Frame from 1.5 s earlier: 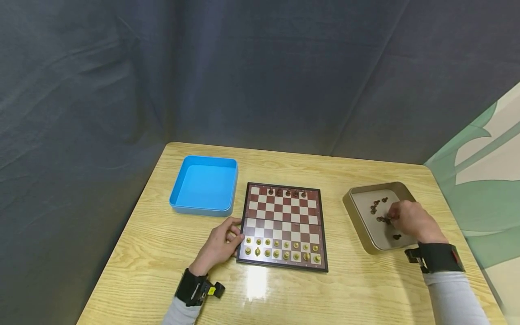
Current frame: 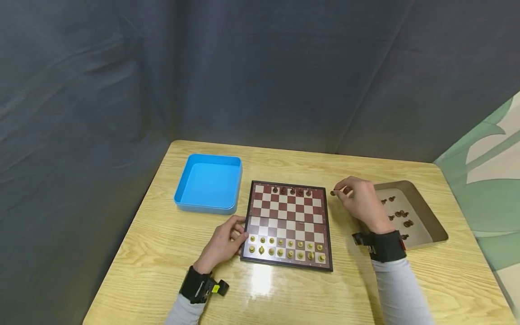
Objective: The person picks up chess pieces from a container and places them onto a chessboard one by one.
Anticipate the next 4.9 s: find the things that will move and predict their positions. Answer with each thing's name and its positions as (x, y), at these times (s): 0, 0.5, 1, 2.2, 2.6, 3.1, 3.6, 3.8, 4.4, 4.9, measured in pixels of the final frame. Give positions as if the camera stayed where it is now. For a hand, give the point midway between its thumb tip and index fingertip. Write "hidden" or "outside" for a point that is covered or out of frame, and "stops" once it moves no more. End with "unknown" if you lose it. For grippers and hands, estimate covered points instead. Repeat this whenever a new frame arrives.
dark chess rook: (333, 193) (324, 191) (316, 193) stops
dark chess pawn: (392, 218) (392, 218) (392, 218) (392, 218) (392, 218) (390, 217) (390, 214) (386, 210) (354, 198) (335, 197)
right hand: (342, 192) (330, 191) (324, 193) (381, 198) (398, 210) (399, 217) (401, 214) (398, 210) (362, 198) (342, 197)

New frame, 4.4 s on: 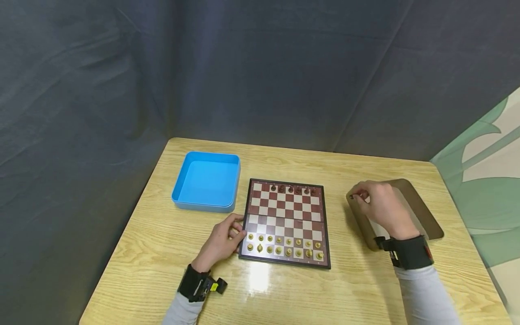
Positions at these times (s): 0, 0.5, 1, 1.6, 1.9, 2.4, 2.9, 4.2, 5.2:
dark chess pawn: (352, 197) (333, 196) (318, 196) (315, 199) stops
dark chess pawn: (383, 216) (383, 216) (383, 216) (383, 216) (383, 216) (383, 216) hidden (383, 217) (360, 196)
right hand: (360, 197) (340, 196) (325, 197) (322, 199) (322, 199) (339, 198) (368, 204) (392, 217) (370, 195)

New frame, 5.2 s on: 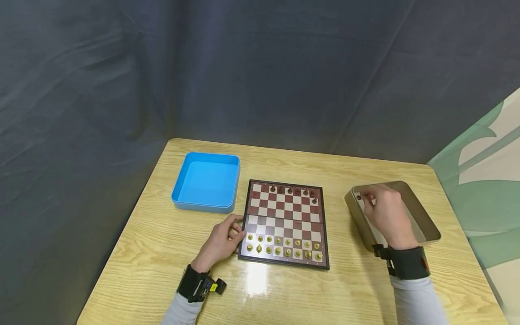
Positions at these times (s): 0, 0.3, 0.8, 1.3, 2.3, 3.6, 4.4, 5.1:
dark chess pawn: (359, 197) (341, 195) (314, 195) (307, 198) stops
right hand: (368, 197) (349, 194) (322, 195) (314, 198) (330, 197) (405, 217) (408, 222) (409, 225)

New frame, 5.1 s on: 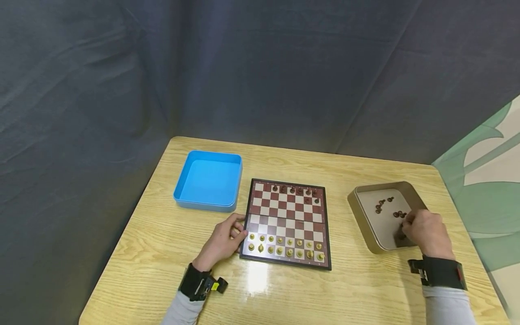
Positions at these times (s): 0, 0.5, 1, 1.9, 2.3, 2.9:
dark chess knight: (403, 223) (400, 213) (371, 193) (302, 184) (285, 182) (272, 182)
right hand: (413, 226) (412, 213) (380, 193) (308, 182) (293, 179) (278, 179)

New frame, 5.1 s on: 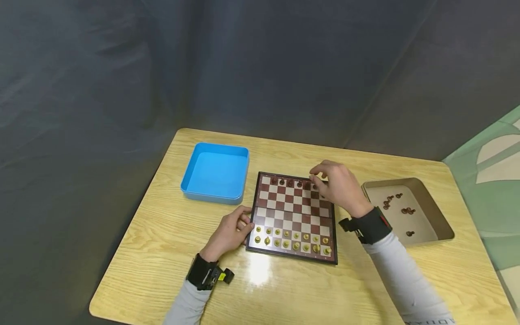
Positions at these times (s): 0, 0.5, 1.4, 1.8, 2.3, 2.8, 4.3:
dark chess pawn: (410, 234) (410, 234) (410, 234) (410, 234) (410, 231) (407, 223) (335, 185)

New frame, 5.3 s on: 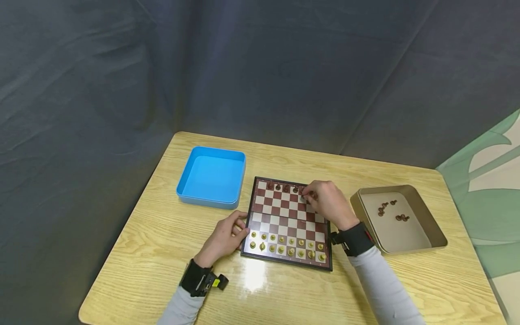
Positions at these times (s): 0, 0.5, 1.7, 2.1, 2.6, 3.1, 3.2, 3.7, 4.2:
right hand: (310, 196) (309, 197) (356, 194) (379, 196) (391, 210) (390, 212) (390, 212) (388, 214) (392, 211)

